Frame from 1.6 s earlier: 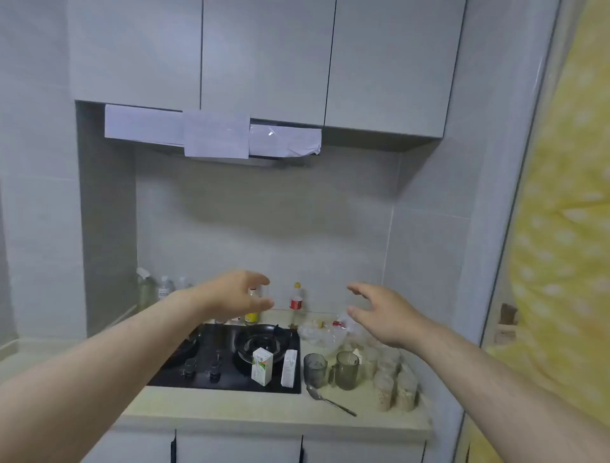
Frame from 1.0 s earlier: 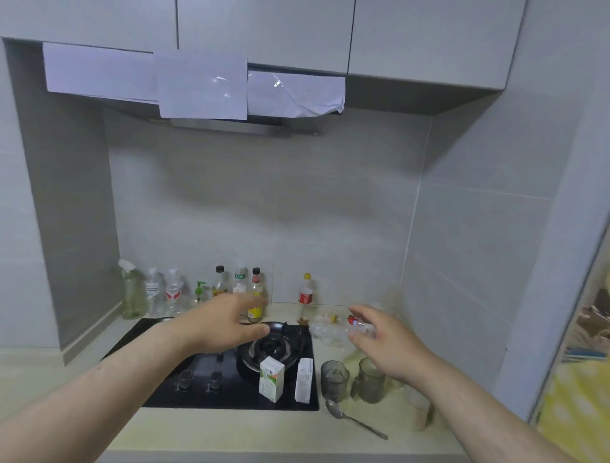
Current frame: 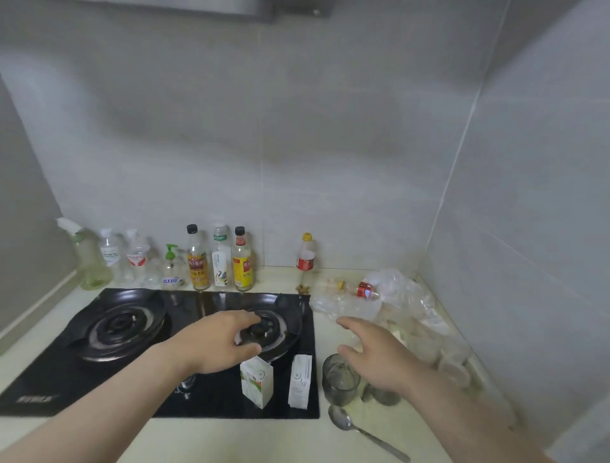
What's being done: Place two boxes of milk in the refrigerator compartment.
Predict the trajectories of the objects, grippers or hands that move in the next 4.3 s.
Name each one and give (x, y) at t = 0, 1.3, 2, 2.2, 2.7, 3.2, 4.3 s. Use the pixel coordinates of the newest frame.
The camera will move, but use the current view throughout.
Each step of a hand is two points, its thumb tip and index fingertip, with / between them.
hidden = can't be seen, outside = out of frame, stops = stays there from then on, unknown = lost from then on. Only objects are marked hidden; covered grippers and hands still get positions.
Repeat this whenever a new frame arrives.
white and green milk carton: (256, 382) (259, 375) (269, 331) (274, 323) (309, 337) (390, 410) hidden
white and green milk carton: (300, 381) (300, 379) (308, 338) (313, 331) (348, 351) outside hidden
left hand: (261, 342)/(261, 307) (275, 374)/(255, 355) (273, 330)/(265, 301) (273, 321)/(276, 303) (311, 330)/(321, 313) (394, 414)/(412, 382) unknown
right hand: (339, 342)/(336, 313) (295, 386)/(303, 358) (306, 339)/(309, 314) (312, 328)/(314, 306) (342, 345)/(355, 320) outside/(472, 430) unknown

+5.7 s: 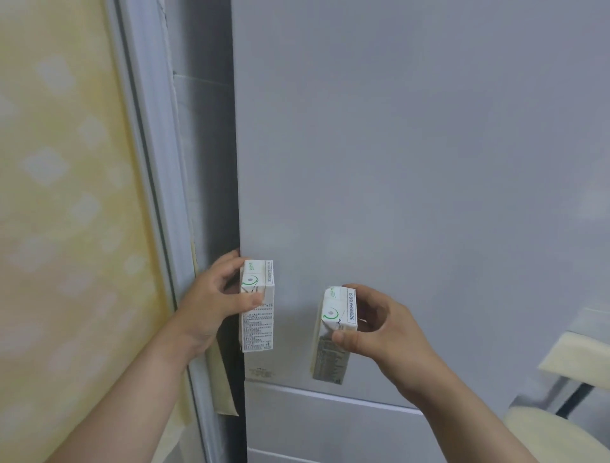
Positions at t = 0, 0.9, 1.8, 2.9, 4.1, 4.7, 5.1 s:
white and green milk carton: (257, 305) (211, 401) hidden hidden hidden outside outside
white and green milk carton: (335, 334) (370, 451) hidden hidden hidden hidden hidden
white refrigerator door: (410, 191) (426, 186) hidden hidden outside stops
left hand: (264, 304)/(271, 268) (218, 410)/(237, 333) unknown
right hand: (335, 342)/(331, 300) outside/(380, 378) unknown

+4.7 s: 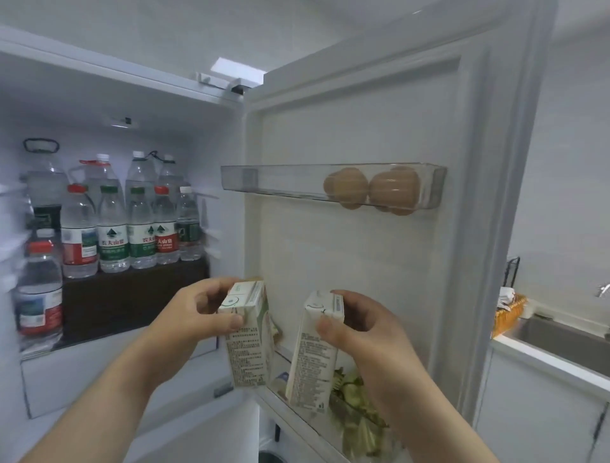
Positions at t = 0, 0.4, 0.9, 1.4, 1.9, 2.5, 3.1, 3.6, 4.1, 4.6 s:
white and green milk carton: (248, 333) (250, 291) (257, 285) (249, 297) (252, 318) (252, 318) (259, 324) (256, 318) stops
white and green milk carton: (315, 351) (287, 312) (285, 297) (275, 312) (269, 325) (269, 331) stops
white refrigerator door: (367, 248) (367, 248) (367, 248) (367, 248) (367, 248) (367, 248) (367, 248) (367, 248) (335, 244) (345, 256)
left hand: (246, 324)/(256, 291) (246, 284)/(264, 259) (259, 280)/(274, 261) (246, 300)/(269, 283) (248, 319)/(274, 302) (249, 318)/(275, 304) (261, 324)/(278, 307) (266, 280)/(291, 281) (326, 305)/(350, 281) (391, 381)/(378, 294)
right hand: (314, 327)/(316, 308) (292, 305)/(296, 277) (297, 303)/(299, 272) (278, 317)/(300, 295) (274, 331)/(293, 314) (271, 339)/(290, 319) (272, 333)/(299, 311) (362, 321)/(352, 304) (475, 302)/(480, 277) (467, 339)/(458, 306)

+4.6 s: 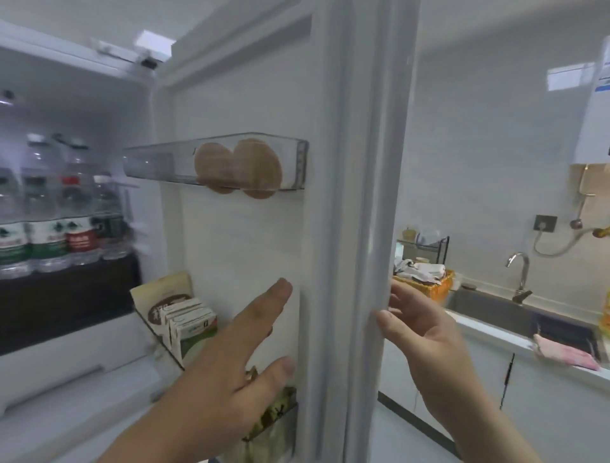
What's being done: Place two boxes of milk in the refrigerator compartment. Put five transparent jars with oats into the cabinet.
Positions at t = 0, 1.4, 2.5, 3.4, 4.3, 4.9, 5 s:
white refrigerator door: (276, 243) (25, 224) (14, 196) (23, 192) (54, 214) (54, 214) hidden
left hand: (296, 363)/(285, 278) outside outside outside (94, 316)/(111, 303) (301, 325)/(309, 316) (326, 328)/(335, 320)
right hand: (377, 313)/(366, 283) outside outside outside (174, 304)/(169, 287) (391, 338)/(385, 312) (423, 350)/(417, 322)

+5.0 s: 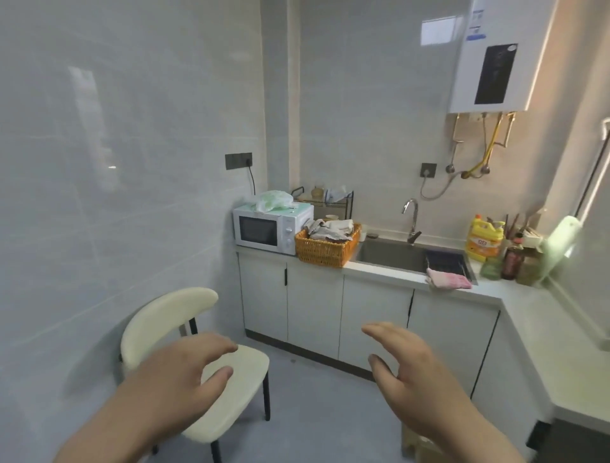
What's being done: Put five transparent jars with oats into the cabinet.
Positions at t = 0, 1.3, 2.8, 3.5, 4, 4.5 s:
left hand: (235, 360)/(247, 343) (550, 346)/(573, 345) unknown
right hand: (368, 352)/(355, 316) outside unknown

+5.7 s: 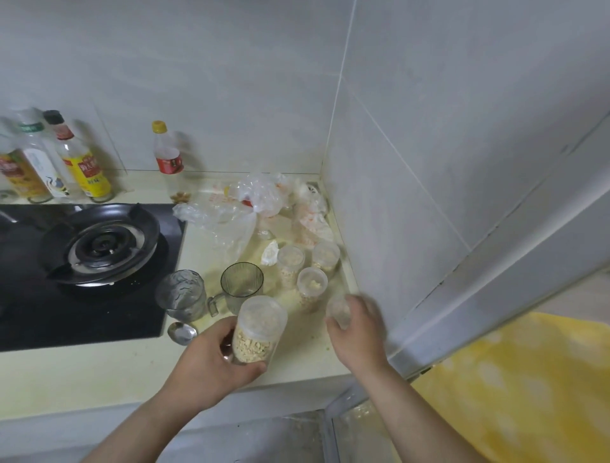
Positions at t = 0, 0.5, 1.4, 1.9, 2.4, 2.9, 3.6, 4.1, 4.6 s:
transparent jar of oats: (258, 330) (229, 331) hidden hidden hidden hidden hidden hidden hidden
transparent jar of oats: (341, 311) (340, 312) outside hidden hidden hidden hidden hidden hidden
left hand: (264, 370)/(255, 333) (247, 368)/(233, 314) unknown

